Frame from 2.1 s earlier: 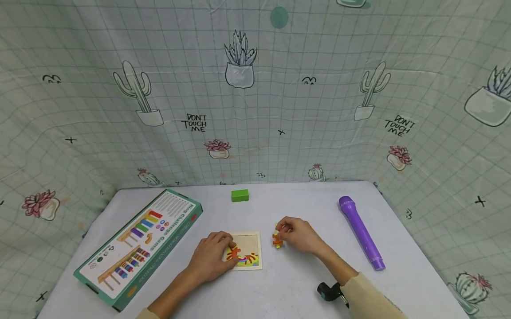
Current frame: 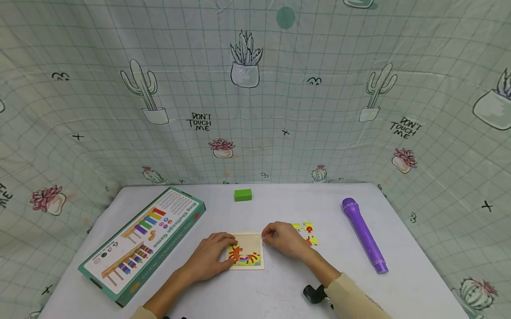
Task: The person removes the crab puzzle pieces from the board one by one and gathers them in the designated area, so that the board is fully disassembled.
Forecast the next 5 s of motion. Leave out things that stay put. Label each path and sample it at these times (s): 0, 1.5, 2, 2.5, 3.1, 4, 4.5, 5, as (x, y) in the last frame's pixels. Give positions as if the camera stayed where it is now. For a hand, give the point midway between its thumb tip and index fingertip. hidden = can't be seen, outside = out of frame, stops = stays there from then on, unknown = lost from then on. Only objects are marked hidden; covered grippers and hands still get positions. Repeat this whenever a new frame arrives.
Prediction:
yellow side puzzle piece with crab arm: (236, 249) (237, 249) (239, 249) (248, 245) (280, 244) (283, 242) (281, 240) hidden
right hand: (266, 237) (240, 248) (239, 248) (255, 241) (284, 239) (288, 237) (281, 238) (264, 248)

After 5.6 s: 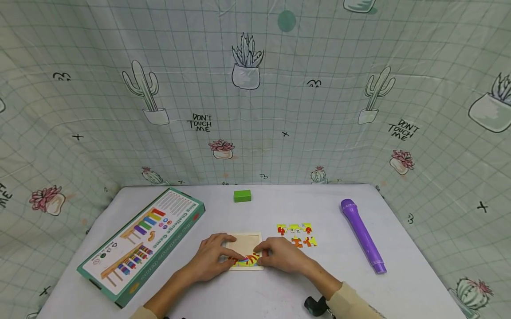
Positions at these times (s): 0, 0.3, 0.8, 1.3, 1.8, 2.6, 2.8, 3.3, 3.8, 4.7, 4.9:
yellow-green corner puzzle piece with crab legs: (254, 260) (253, 260) (256, 259) (275, 256) (297, 257) (316, 258) stops
right hand: (258, 256) (257, 256) (258, 254) (276, 249) (297, 249) (315, 248) (315, 248) (314, 249) (306, 246) (254, 255) (249, 256)

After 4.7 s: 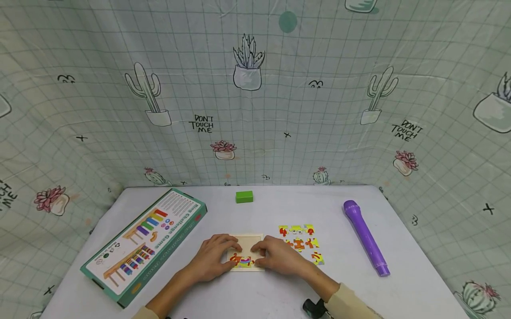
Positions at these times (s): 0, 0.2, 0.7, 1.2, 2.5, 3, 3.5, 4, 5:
puzzle piece with purple stripe: (246, 262) (246, 263) (245, 262) (244, 262) (299, 261) (300, 259) stops
right hand: (256, 256) (251, 257) (249, 260) (248, 260) (301, 254) (302, 253) (303, 254) (303, 254) (253, 257)

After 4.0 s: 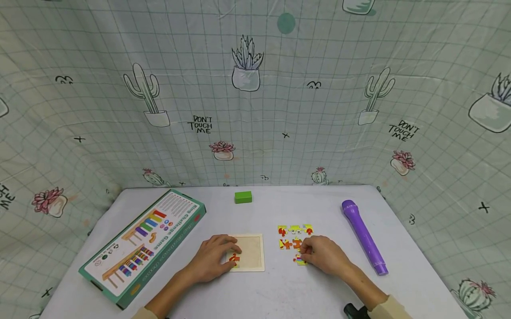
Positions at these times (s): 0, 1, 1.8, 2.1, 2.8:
yellow corner puzzle piece with crab legs: (235, 261) (235, 261) (235, 260) (236, 259) (248, 261)
right hand: (302, 254) (252, 257) (237, 258) (237, 257) (251, 254)

